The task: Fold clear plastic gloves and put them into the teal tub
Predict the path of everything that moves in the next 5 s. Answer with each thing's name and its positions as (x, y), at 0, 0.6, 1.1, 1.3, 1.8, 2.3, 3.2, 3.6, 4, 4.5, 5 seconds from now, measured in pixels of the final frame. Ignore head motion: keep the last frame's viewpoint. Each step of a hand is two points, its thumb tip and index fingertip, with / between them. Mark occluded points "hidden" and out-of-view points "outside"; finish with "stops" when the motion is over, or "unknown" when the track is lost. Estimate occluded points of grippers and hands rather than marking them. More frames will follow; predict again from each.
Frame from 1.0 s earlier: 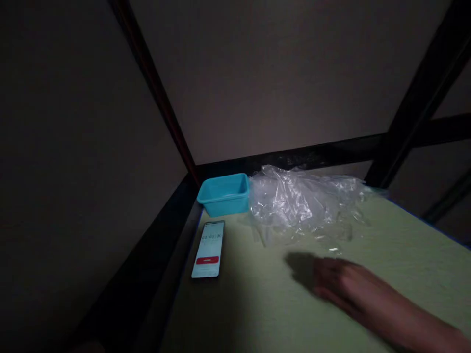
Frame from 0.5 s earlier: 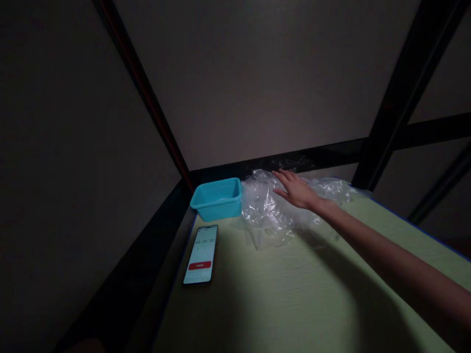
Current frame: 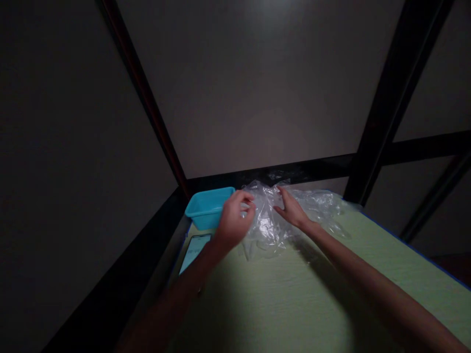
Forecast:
clear plastic glove: hidden hidden (273, 198) (275, 197) (275, 205) (270, 233) (269, 230) (271, 239) (272, 224) (276, 296) (283, 300)
right hand: (274, 207)/(274, 187) (268, 211)/(268, 205) (277, 184)/(278, 179) (283, 176)/(285, 177) (282, 195)/(291, 201) (275, 226)/(277, 228) (272, 216)/(273, 216) (284, 227)/(291, 228) (289, 229)/(290, 217) (291, 301)/(294, 269) (292, 273)/(291, 253)

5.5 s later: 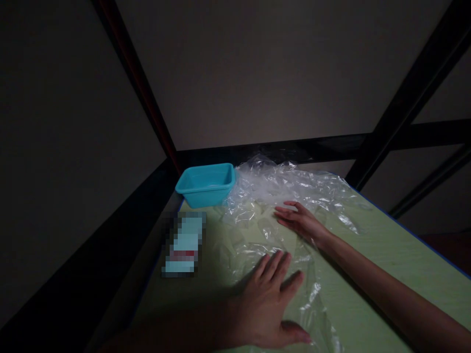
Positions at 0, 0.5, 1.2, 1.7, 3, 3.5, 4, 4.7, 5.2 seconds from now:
clear plastic glove: (278, 275) (278, 275) (276, 281) (277, 282) (273, 282) (276, 284) (277, 288) (279, 294) (281, 295)
left hand: (317, 351)/(304, 274) (316, 350)/(310, 277) (318, 350)/(319, 288) outside/(322, 301) outside/(327, 304) outside/(322, 302) outside outside/(327, 317) outside
right hand: (280, 216)/(285, 206) (273, 246)/(266, 224) (273, 241)/(269, 207) (280, 245)/(265, 240) (246, 207)/(234, 215) (255, 257)/(238, 248) stops

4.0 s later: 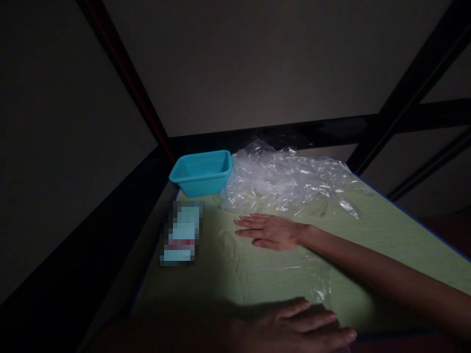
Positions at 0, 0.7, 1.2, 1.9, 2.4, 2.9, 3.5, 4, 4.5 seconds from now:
clear plastic glove: (276, 273) (278, 279) (280, 280) (285, 282) (283, 278) (285, 279) (281, 274) stops
left hand: outside outside/(326, 299) outside (290, 275)/(294, 245) (281, 260)/(274, 227) (275, 240)/(269, 212) (257, 192)/(259, 191) (259, 193)/(257, 192) (262, 197)/(262, 202)
right hand: (254, 247)/(236, 235) (253, 248)/(236, 236) (253, 247)/(235, 235) (284, 203)/(267, 204) (279, 258)/(270, 229) (288, 229)/(276, 214) (279, 189)/(271, 189) (279, 196)/(272, 196) (286, 203)/(276, 202)

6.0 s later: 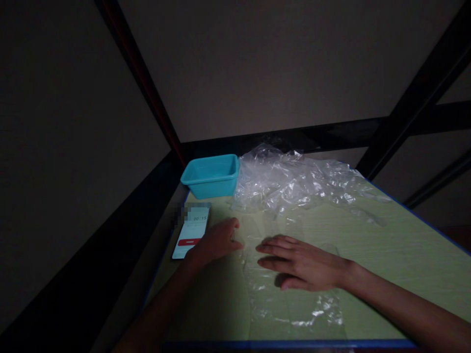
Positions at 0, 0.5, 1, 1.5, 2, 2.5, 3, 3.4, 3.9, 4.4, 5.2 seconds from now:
left hand: (237, 246)/(238, 232) (237, 246)/(236, 239) (245, 238)/(249, 228) (258, 245)/(261, 235) (261, 247)/(264, 237) (259, 246)/(263, 243) (259, 255)/(258, 257) (258, 254)/(257, 258) (254, 249)/(255, 253) (249, 278)/(259, 259) (246, 284)/(259, 262)
right hand: (279, 292)/(258, 266) (279, 293)/(258, 266) (276, 298)/(254, 267) (276, 295)/(259, 267) (276, 295)/(260, 268) (289, 272)/(289, 264) (287, 279)/(277, 266) (289, 281)/(283, 272) (289, 269)/(281, 261) (278, 300)/(254, 251) (283, 300)/(257, 257)

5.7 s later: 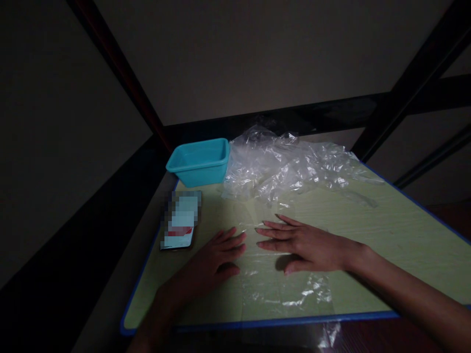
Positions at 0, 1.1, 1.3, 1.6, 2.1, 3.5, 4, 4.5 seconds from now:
clear plastic glove: (281, 267) (280, 266) (281, 266) (281, 265) (281, 267) (279, 264) (278, 266) (271, 266)
left hand: (238, 271)/(250, 248) (237, 267)/(242, 257) (237, 265)/(244, 248) (234, 259)/(239, 253) (235, 259)/(237, 260) (233, 255)/(239, 254) (233, 254)/(237, 257) (228, 248)/(232, 249)
right hand: (284, 278)/(257, 247) (294, 228)/(281, 222) (296, 222)/(286, 218) (296, 222)/(288, 219) (292, 232)/(284, 227) (271, 192)/(257, 196) (290, 261)/(270, 242) (305, 334)/(270, 278)

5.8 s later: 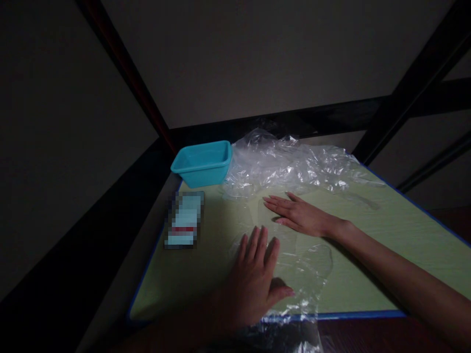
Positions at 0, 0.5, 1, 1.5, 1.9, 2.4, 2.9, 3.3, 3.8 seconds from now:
clear plastic glove: (278, 265) (273, 269) (273, 266) (271, 263) (274, 262) (275, 263) (272, 264) (271, 263) (266, 263)
right hand: (275, 222)/(262, 206) (279, 218)/(266, 202) (283, 218)/(269, 202) (285, 219)/(271, 203) (301, 224)/(296, 223) (329, 255)/(322, 253) (316, 252)/(327, 256) (311, 252)/(319, 255) (285, 249)/(280, 247)

